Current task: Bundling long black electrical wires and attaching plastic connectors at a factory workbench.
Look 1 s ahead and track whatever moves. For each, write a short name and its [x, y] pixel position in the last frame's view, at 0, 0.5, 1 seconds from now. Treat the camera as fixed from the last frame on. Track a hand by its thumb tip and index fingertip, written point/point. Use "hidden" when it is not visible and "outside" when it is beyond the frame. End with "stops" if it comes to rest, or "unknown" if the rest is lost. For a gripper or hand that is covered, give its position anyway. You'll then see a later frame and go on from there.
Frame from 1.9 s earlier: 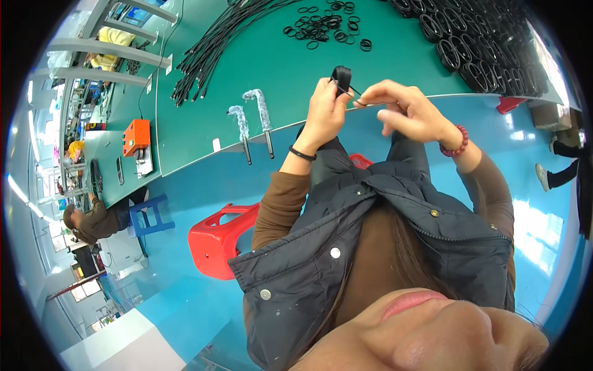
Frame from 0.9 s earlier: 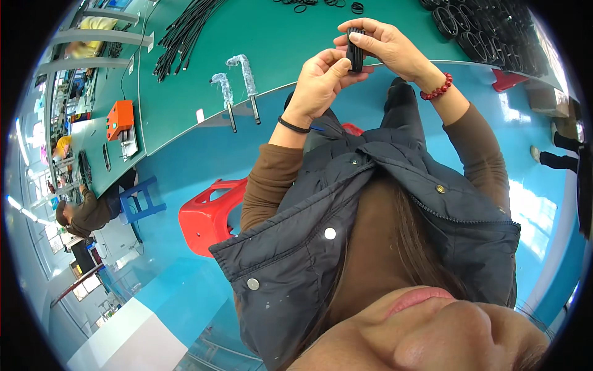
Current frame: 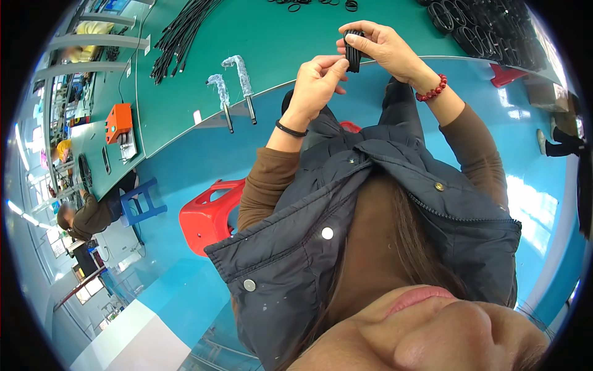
black cable: [353, 51] [345, 44] [382, 33]
left hand: [350, 68]/[348, 62] [351, 66]/[341, 51] [383, 59]/[377, 41]
right hand: [348, 40]/[340, 34] [347, 46]/[339, 37] [383, 33]/[376, 22]

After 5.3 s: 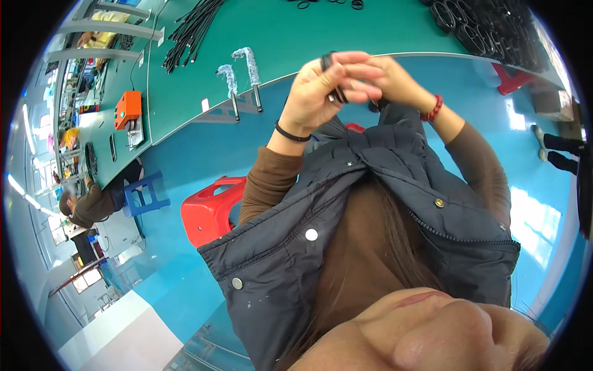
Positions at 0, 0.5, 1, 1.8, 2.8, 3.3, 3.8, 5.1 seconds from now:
black cable: [333, 76] [351, 96] [345, 88] [348, 86] [350, 76] [349, 78] [362, 73] [361, 78]
left hand: [341, 66]/[367, 57] [347, 86]/[369, 77] [345, 79]/[360, 66] [351, 82]/[361, 68] [356, 86]/[363, 76] [350, 83]/[356, 69] [344, 71]/[351, 61] [359, 86]/[367, 85]
right hand: [356, 73]/[355, 78] [360, 64]/[368, 72] [362, 70]/[363, 73] [361, 59]/[360, 57] [341, 71]/[344, 85] [339, 73]/[340, 83] [343, 59]/[340, 70] [338, 73]/[330, 74]

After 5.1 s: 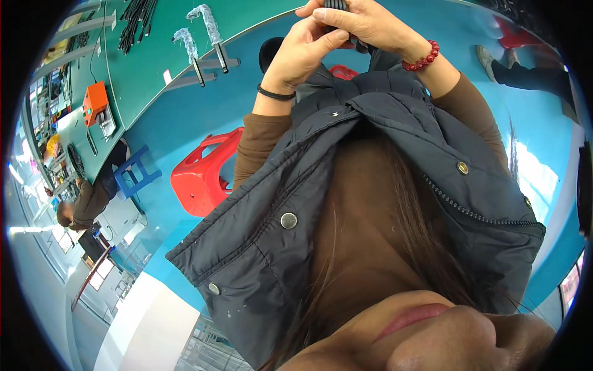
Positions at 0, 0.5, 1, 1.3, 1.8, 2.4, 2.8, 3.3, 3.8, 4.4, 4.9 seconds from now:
black cable: [345, 20] [320, 7] outside hidden hidden hidden hidden hidden outside hidden hidden
left hand: [343, 30]/[352, 28] [334, 20]/[344, 20] outside outside outside outside outside outside outside outside outside
right hand: [314, 16]/[304, 19] outside outside outside outside outside outside outside outside outside outside

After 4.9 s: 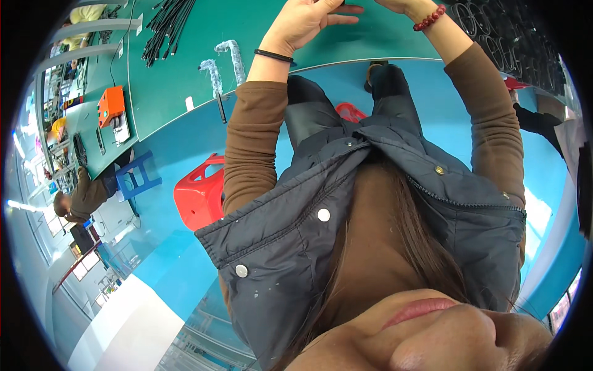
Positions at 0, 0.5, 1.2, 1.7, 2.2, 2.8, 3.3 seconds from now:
black cable: hidden outside outside outside [360, 2] [371, 0] outside
left hand: outside outside outside outside outside [363, 5]/[366, 3] [371, 3]/outside

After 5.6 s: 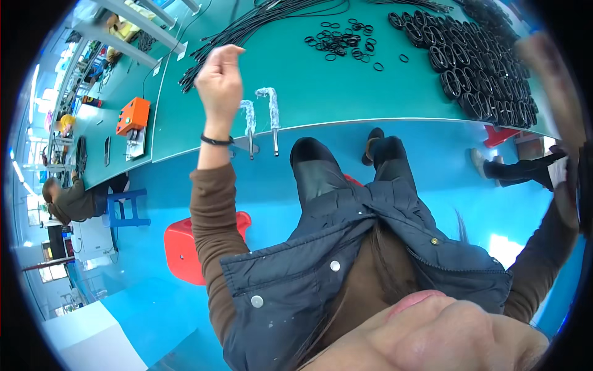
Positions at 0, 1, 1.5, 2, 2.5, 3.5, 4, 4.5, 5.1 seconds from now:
black cable: hidden [343, 132] [356, 144] [356, 150] [354, 142] [322, 136] [345, 150] [318, 133] [303, 122]
left hand: [245, 52]/[250, 54] [305, 143]/[332, 144] [354, 147]/[371, 138] [370, 165]/[383, 151] [344, 141]/[354, 124] [322, 126]/[353, 119] [346, 140]/[368, 138] [319, 117]/[328, 104] [304, 110]/[312, 95]
right hand: [500, 59]/[497, 25] [355, 146]/[356, 140] [370, 126]/[366, 122] [357, 122]/[354, 122] [364, 110]/[360, 108] [350, 131]/[348, 133] [350, 119]/[349, 125] [358, 146]/[358, 144] [365, 162]/[363, 160]

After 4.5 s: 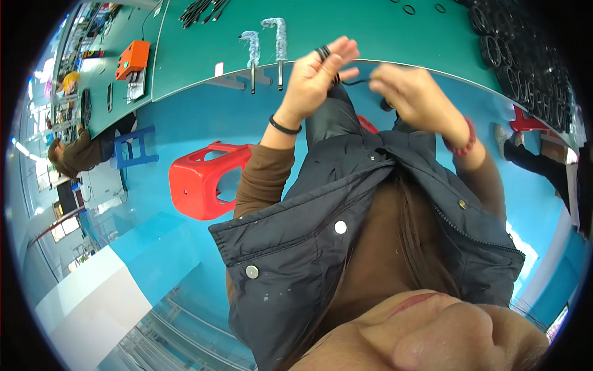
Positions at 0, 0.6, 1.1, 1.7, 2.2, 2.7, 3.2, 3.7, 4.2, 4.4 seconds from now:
black cable: [330, 67] [313, 54] [334, 63] [356, 73] [352, 72] [357, 72] [362, 70] [366, 64] [370, 62] [370, 57]
left hand: [332, 50]/[346, 37] [315, 41]/[327, 25] [326, 56]/[354, 49] [363, 71]/[376, 64] [362, 72]/[372, 68] [370, 73]/[384, 65] [371, 69]/[385, 57] [378, 68]/[389, 61] [378, 64]/[387, 60] [375, 61]/[382, 56]
right hand: [376, 88]/[376, 87] [382, 109]/[380, 105] [366, 94]/[362, 95] [375, 58]/[369, 52] [373, 58]/[369, 48] [367, 51]/[349, 55] [373, 46]/[348, 55] [388, 37]/[359, 47] [359, 55]/[349, 53] [360, 52]/[349, 49]

